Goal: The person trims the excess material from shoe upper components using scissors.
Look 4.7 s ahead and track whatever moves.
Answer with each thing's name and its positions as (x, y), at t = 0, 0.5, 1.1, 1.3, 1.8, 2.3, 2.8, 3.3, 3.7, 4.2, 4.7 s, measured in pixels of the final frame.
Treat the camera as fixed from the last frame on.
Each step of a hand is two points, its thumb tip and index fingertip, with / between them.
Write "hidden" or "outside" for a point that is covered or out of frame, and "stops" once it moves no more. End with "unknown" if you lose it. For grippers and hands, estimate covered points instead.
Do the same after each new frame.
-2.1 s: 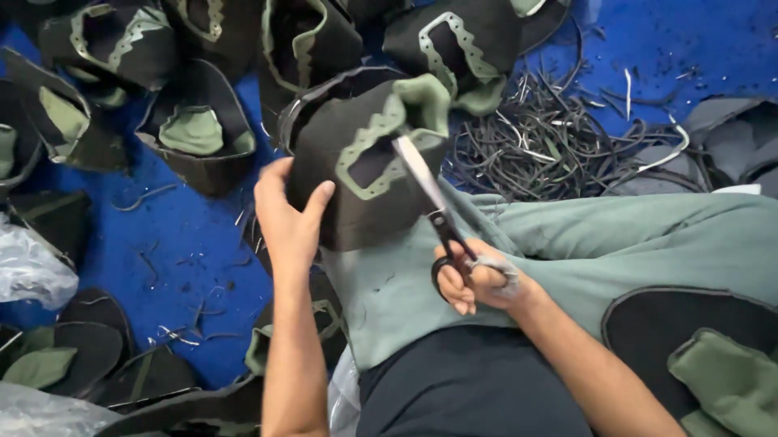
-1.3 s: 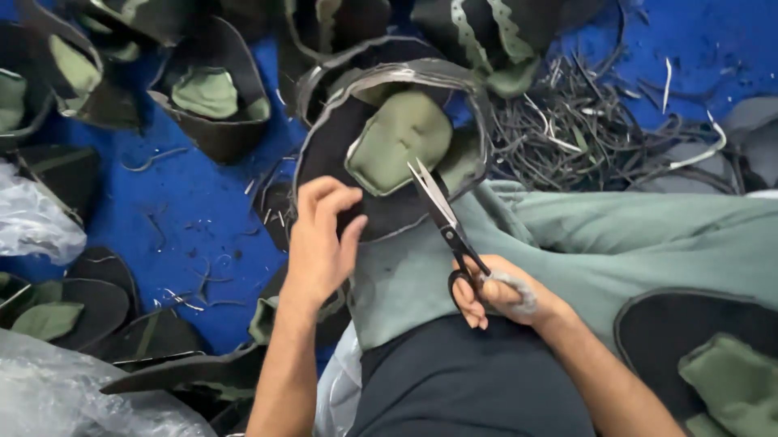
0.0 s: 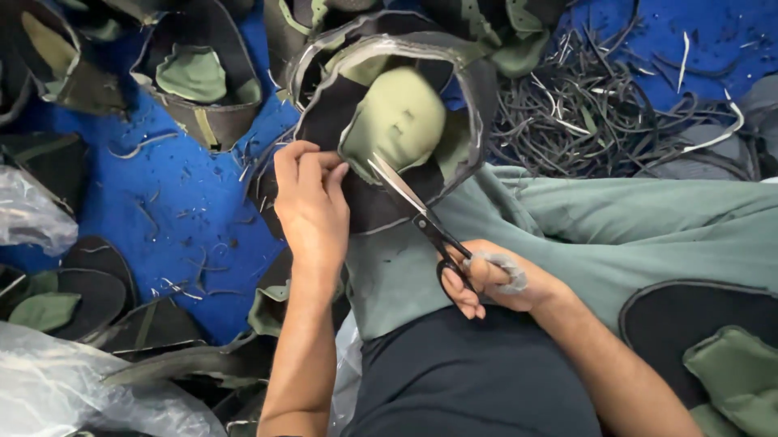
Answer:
black-handled scissors: (422, 221) (408, 218) (420, 211) (421, 209) (422, 205) (422, 206) (421, 207) (422, 208) (422, 209) (648, 80) (598, 100)
black and green shoe upper: (391, 131) (393, 133) (405, 127) (403, 128) (407, 128) (399, 128) (404, 128) (409, 129) (409, 128) (332, 225) (302, 302)
left hand: (338, 167)/(331, 153) (336, 164)/(330, 166) (357, 123)/(363, 90) (340, 132)/(335, 131) (339, 148)/(337, 105) (220, 130)/(216, 133) (317, 87)/(312, 81) (359, 91)/(328, 50) (320, 67)/(310, 77) (238, 183)/(235, 188) (206, 270)/(205, 276)
right hand: (477, 274)/(464, 288) (466, 254)/(453, 280) (456, 268)/(462, 275) (456, 259)/(462, 272) (447, 259)/(460, 268) (450, 257)/(454, 265) (448, 258)/(457, 268) (455, 260)/(460, 270) (451, 264)/(457, 272) (612, 156)/(578, 159) (635, 113)/(602, 151)

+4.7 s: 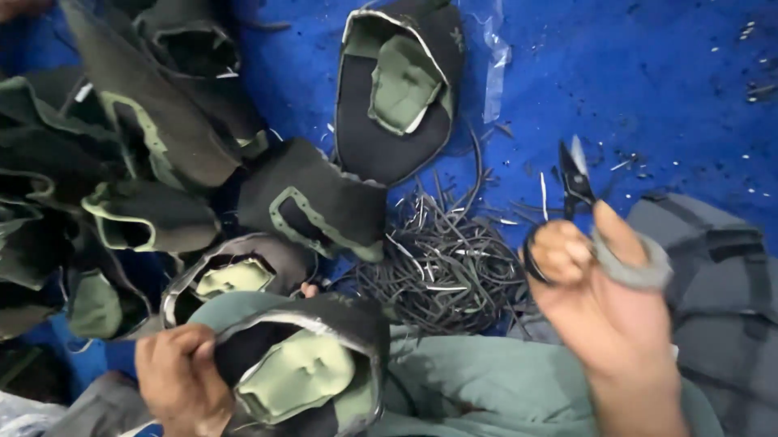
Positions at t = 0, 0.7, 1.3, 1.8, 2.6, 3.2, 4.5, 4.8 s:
black-handled scissors: (576, 194) (509, 143) (495, 107) (407, 245) (478, 215) (518, 197) (516, 193) (512, 198)
black and green shoe upper: (298, 364) (258, 347) (338, 212) (384, 222) (391, 224) (387, 226) (390, 198) (392, 201)
left hand: (207, 333)/(205, 339) (173, 314)/(172, 321) (267, 182)/(263, 184) (317, 164)/(308, 167) (296, 167)/(292, 175) (373, 288)/(337, 256) (362, 233)/(347, 200) (287, 187)/(268, 162)
right hand: (608, 208)/(582, 238) (517, 149)/(493, 176) (486, 92)/(472, 118) (442, 287)/(406, 289) (442, 255)/(473, 233) (460, 231)/(473, 222) (463, 215)/(475, 225) (465, 220)/(475, 222)

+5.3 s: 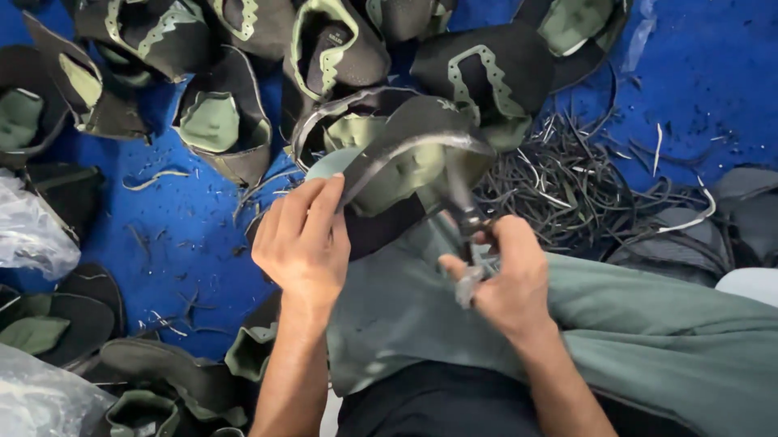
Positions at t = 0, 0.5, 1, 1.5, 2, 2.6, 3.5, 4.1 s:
black-handled scissors: (467, 218) (458, 212) (501, 216) (557, 200) (491, 212) (587, 206) (567, 201) (555, 202)
black and green shoe upper: (407, 170) (416, 166) (374, 140) (374, 214) (390, 202) (487, 189) (472, 209) (457, 202)
left hand: (336, 201)/(336, 175) (350, 193)/(362, 163) (279, 224)/(278, 213) (365, 286)/(331, 261) (339, 228)/(302, 208) (336, 260)/(320, 230) (413, 275)/(409, 263) (401, 190)/(401, 146)
right hand: (447, 252)/(488, 235) (500, 252)/(505, 245) (465, 237)/(487, 240) (488, 234)/(493, 232) (449, 262)/(467, 232) (520, 243)/(520, 227) (510, 247)/(484, 205) (492, 251)/(490, 208)

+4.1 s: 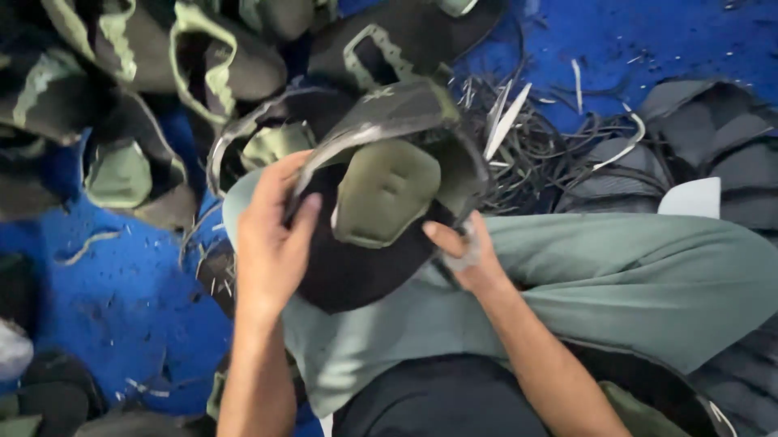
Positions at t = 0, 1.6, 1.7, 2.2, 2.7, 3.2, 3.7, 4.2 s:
black-handled scissors: (483, 170) (498, 187) (498, 193) (490, 183) (458, 177) (398, 153) (442, 144) (453, 148)
black and green shoe upper: (379, 51) (379, 51) (379, 51) (409, 82) outside (323, 11) (265, 116) (326, 230)
right hand: (433, 233)/(426, 190) (486, 189)/(475, 202) (483, 190)/(472, 203) (465, 195)/(454, 209) (452, 209)/(437, 223) (467, 176)/(377, 205) (440, 193)/(413, 200) (423, 214)/(429, 208)

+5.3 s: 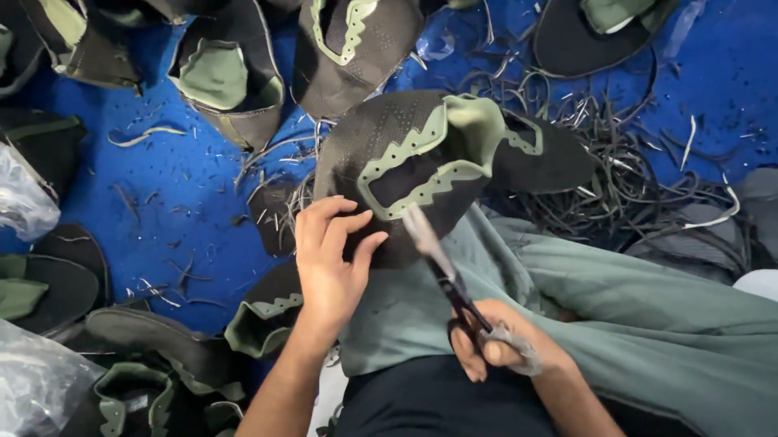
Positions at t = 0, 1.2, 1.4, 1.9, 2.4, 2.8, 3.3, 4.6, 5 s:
black-handled scissors: (447, 279) (411, 248) (440, 249) (516, 223) (463, 273) (444, 265) (410, 262) (388, 246) (394, 247)
black and green shoe upper: (407, 172) (410, 174) (406, 180) (424, 159) (384, 159) (378, 159) (379, 156) (374, 161) (381, 168)
left hand: (385, 239)/(363, 215) (339, 198)/(334, 199) (314, 192)/(313, 194) (349, 222)/(327, 215) (388, 269)/(372, 241) (366, 224)/(373, 204) (344, 212)/(339, 208) (320, 191)/(319, 190) (266, 181)/(228, 163)
right hand: (496, 353)/(472, 342) (472, 298)/(452, 315) (496, 292)/(458, 312) (542, 299)/(485, 279) (492, 355)/(468, 338) (492, 335)/(467, 335) (459, 322)/(453, 332) (434, 287)/(430, 309) (430, 296)/(436, 312)

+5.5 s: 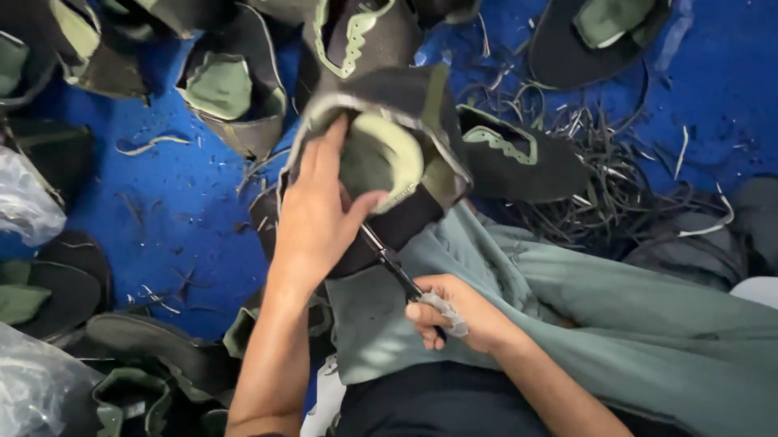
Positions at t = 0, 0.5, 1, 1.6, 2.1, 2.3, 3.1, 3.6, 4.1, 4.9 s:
black-handled scissors: (389, 260) (475, 286) (457, 262) (508, 239) (515, 232) (533, 232) (500, 237) (459, 234) (457, 235) (422, 275)
black and green shoe upper: (379, 164) (386, 159) (389, 153) (391, 147) (340, 82) (398, 143) (381, 197) (398, 191) stops
left hand: (369, 194)/(345, 137) (323, 225)/(330, 206) (337, 222)/(334, 199) (425, 235)/(361, 146) (302, 201)/(296, 187) (304, 181)/(312, 151) (317, 166)/(313, 145) (372, 188)/(364, 179) (324, 214)/(315, 192) (323, 215)/(313, 214)
right hand: (408, 311)/(420, 317) (489, 352)/(523, 337) (445, 319)/(482, 303) (482, 290)/(484, 288) (479, 281)/(490, 282) (490, 277)/(498, 277) (470, 280)/(485, 276) (453, 282)/(487, 281) (450, 281)/(482, 279) (445, 349)/(456, 337)

